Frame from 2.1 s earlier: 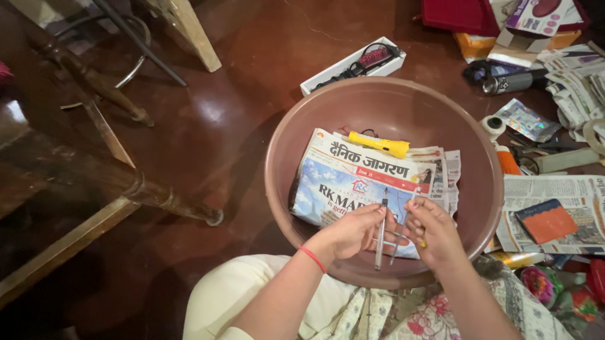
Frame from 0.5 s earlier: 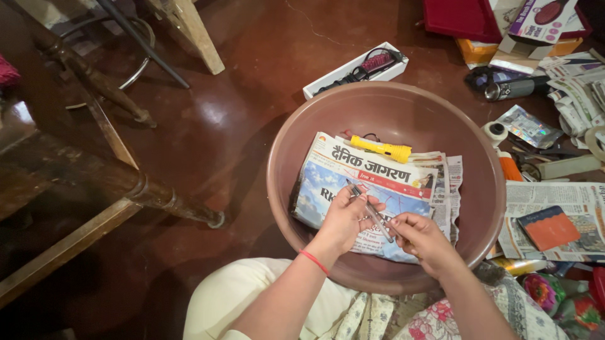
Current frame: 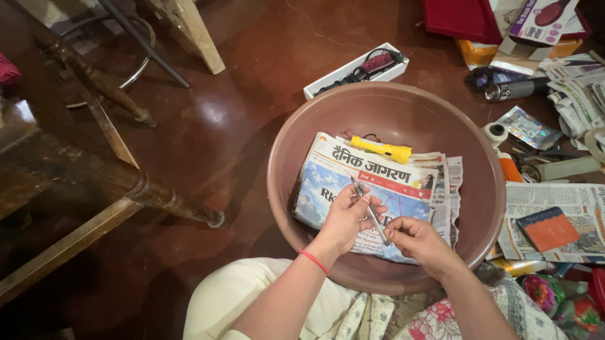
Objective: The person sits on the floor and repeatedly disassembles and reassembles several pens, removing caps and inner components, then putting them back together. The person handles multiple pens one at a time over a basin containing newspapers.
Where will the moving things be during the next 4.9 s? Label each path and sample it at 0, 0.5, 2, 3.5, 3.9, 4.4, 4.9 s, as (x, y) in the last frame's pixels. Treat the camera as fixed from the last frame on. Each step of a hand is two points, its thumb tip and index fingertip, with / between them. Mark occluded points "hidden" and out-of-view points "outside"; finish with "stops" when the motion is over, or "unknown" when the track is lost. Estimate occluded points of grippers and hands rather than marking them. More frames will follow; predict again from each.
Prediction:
clear pen with black grip: (372, 212) (375, 214) (377, 217) (378, 217) (378, 216) (374, 209) (359, 208)
left hand: (367, 197)/(369, 193) (371, 203)/(375, 192) (374, 205)/(379, 194) (379, 206)/(383, 195) (378, 205)/(380, 196) (379, 204)/(376, 194) (363, 206)/(370, 196)
right hand: (389, 233)/(388, 236) (389, 232)/(388, 236) (390, 236)/(389, 238) (389, 236)/(388, 237) (391, 237)/(389, 239) (390, 234)/(393, 242) outside

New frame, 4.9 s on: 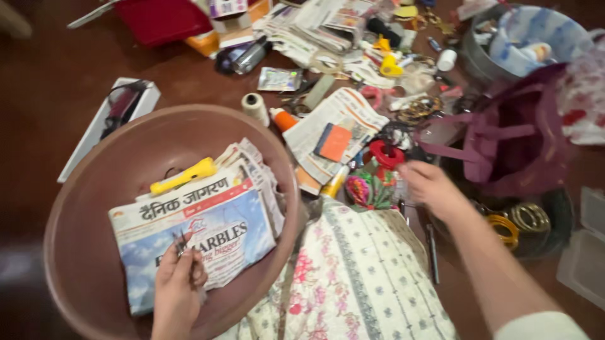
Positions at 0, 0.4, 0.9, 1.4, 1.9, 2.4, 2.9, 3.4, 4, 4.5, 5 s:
clear pen with black grip: (187, 257) (209, 270) (224, 266) (291, 270) (328, 303) (314, 302) (321, 290) (326, 284) (337, 289) (340, 294) (344, 296)
yellow pen cap: hidden hidden hidden (439, 249) (384, 260) (381, 260) (378, 261) (376, 261) (376, 261) (375, 265) (373, 268)
thin pen refill: hidden hidden hidden hidden (324, 270) (312, 272) (321, 268) (329, 276) (341, 284) (344, 288) (347, 290)
left hand: (188, 253)/(190, 237) (206, 261)/(208, 239) (229, 271)/(230, 244) (300, 284)/(303, 268) (332, 285)/(341, 273) (320, 282)/(332, 273) (325, 280)/(336, 268) (340, 279)/(343, 266) (352, 292)/(353, 280) (354, 296)/(356, 285) (355, 298)/(359, 289)
right hand: (403, 170)/(401, 177) (434, 269)/(438, 264) (421, 264)/(425, 259) (460, 224)/(458, 229) (379, 263)/(378, 257) (375, 257)/(365, 259) (373, 262)/(365, 262) (386, 270)/(384, 256) (389, 268)/(385, 253) (386, 270)/(382, 255) (385, 273)/(379, 260)

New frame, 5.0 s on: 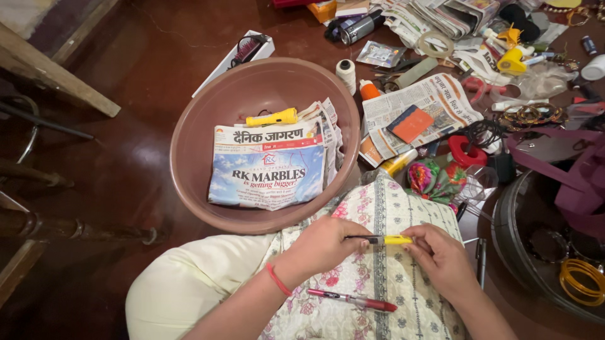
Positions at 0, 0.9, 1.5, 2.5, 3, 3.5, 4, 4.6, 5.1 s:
clear pen with black grip: (355, 241) (358, 241) (363, 244) (367, 229) (382, 247) (387, 247) (382, 232) (364, 232) (340, 212)
yellow pen cap: (398, 240) (400, 237) (396, 209) (397, 203) (414, 214) (418, 212) (415, 210) (478, 188) (420, 191)
thin pen refill: (361, 237) (363, 237) (368, 223) hidden hidden (392, 226) (390, 222) (372, 207) (315, 167)
left hand: (365, 246)/(372, 242) (366, 244)/(372, 244) (369, 230)/(382, 242) (371, 224)/(383, 236) (382, 237)/(396, 249) (391, 238)/(405, 248) (390, 233)/(393, 241) (363, 218)/(380, 224) (324, 190)/(339, 187)
right hand: (407, 248)/(406, 235) (407, 244)/(407, 231) (407, 199)/(395, 204) (409, 205)/(396, 207) (425, 210)/(406, 218) (428, 210)/(408, 217) (420, 209)/(405, 214) (478, 187)/(472, 186) (459, 245)/(470, 241)

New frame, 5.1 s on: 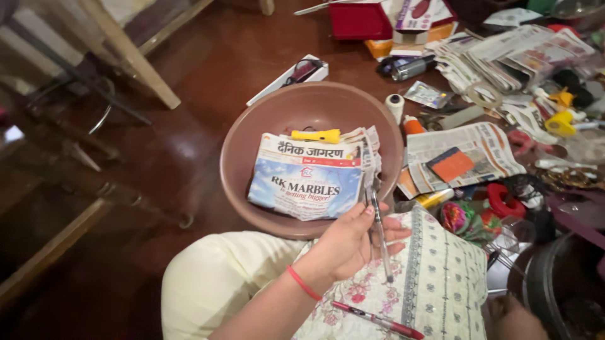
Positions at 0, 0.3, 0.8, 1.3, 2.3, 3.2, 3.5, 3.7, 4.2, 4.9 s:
clear pen with black grip: (380, 231) (354, 207) (314, 182) (280, 149) (285, 149) (284, 147) (284, 149) stops
yellow pen cap: (460, 228) (423, 222) (361, 212) hidden hidden hidden hidden hidden hidden (316, 169)
thin pen refill: (364, 184) (328, 179) (282, 162) hidden hidden hidden hidden hidden hidden hidden
left hand: (368, 207)/(383, 208) (335, 185)/(346, 182) (292, 167)/(300, 158) (268, 146)/(276, 143) (278, 143)/(284, 146) (277, 139)/(283, 135) (279, 143)/(283, 137) (280, 147)/(284, 144) (271, 145)/(277, 141) (274, 144)/(281, 143)
right hand: (485, 296)/(498, 295) (419, 236)/(414, 231) (344, 212)/(342, 205) (312, 174)/(307, 170) (306, 168)/(314, 166) (309, 164)/(307, 155) (312, 163)/(310, 155) (310, 166)/(307, 155) (308, 168)/(312, 159) (305, 168)/(313, 164)

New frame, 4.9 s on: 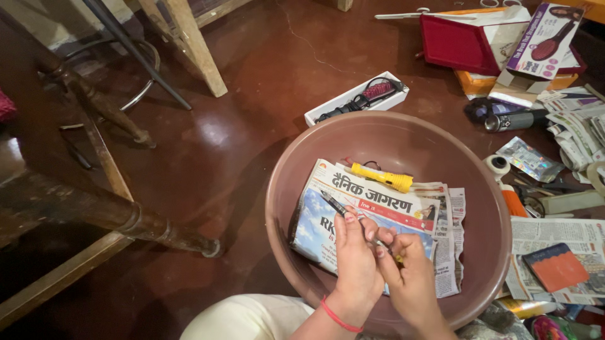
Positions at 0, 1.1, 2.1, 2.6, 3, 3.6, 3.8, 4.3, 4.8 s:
clear pen with black grip: (355, 221) (362, 220) (410, 247) (421, 256) (415, 255) (418, 271) (417, 260) (415, 271) (410, 254)
thin pen refill: hidden hidden (420, 237) (423, 230) (413, 234) (442, 227) (413, 238) (419, 241) (435, 227)
left hand: (350, 213)/(361, 214) (364, 216)/(371, 212) (415, 250)/(416, 240) (416, 253)/(431, 263) (413, 249)/(427, 247) (418, 255)/(434, 265) (426, 253)/(425, 254) (421, 253)/(432, 269) (424, 255)/(421, 254)
right hand: (381, 251)/(395, 250) (391, 255)/(387, 236) (455, 233)/(458, 229) (460, 233)/(459, 232) (455, 232)/(453, 232) (456, 235)/(453, 237) (448, 233)/(446, 234) (453, 234)/(451, 237) (443, 234)/(441, 232)

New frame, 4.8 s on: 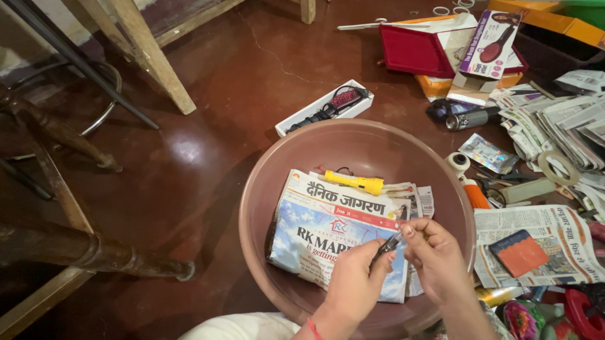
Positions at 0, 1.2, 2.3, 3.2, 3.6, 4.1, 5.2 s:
clear pen with black grip: (380, 255) (361, 272) (364, 260) (371, 265) (375, 266) (376, 268) (376, 263)
thin pen refill: (401, 227) (454, 230) (418, 237) (415, 239) (410, 241) (408, 239) hidden
left hand: (392, 255)/(389, 254) (373, 273)/(374, 287) (387, 263)/(383, 270) (387, 262)/(389, 271) (388, 262)/(391, 272) (395, 261)/(401, 266) (387, 258)/(388, 258)
right hand: (409, 232)/(408, 231) (488, 215)/(488, 217) (455, 222)/(439, 218) (442, 225)/(437, 222) (434, 224)/(438, 226) (429, 228)/(429, 227) (404, 238)/(397, 240)

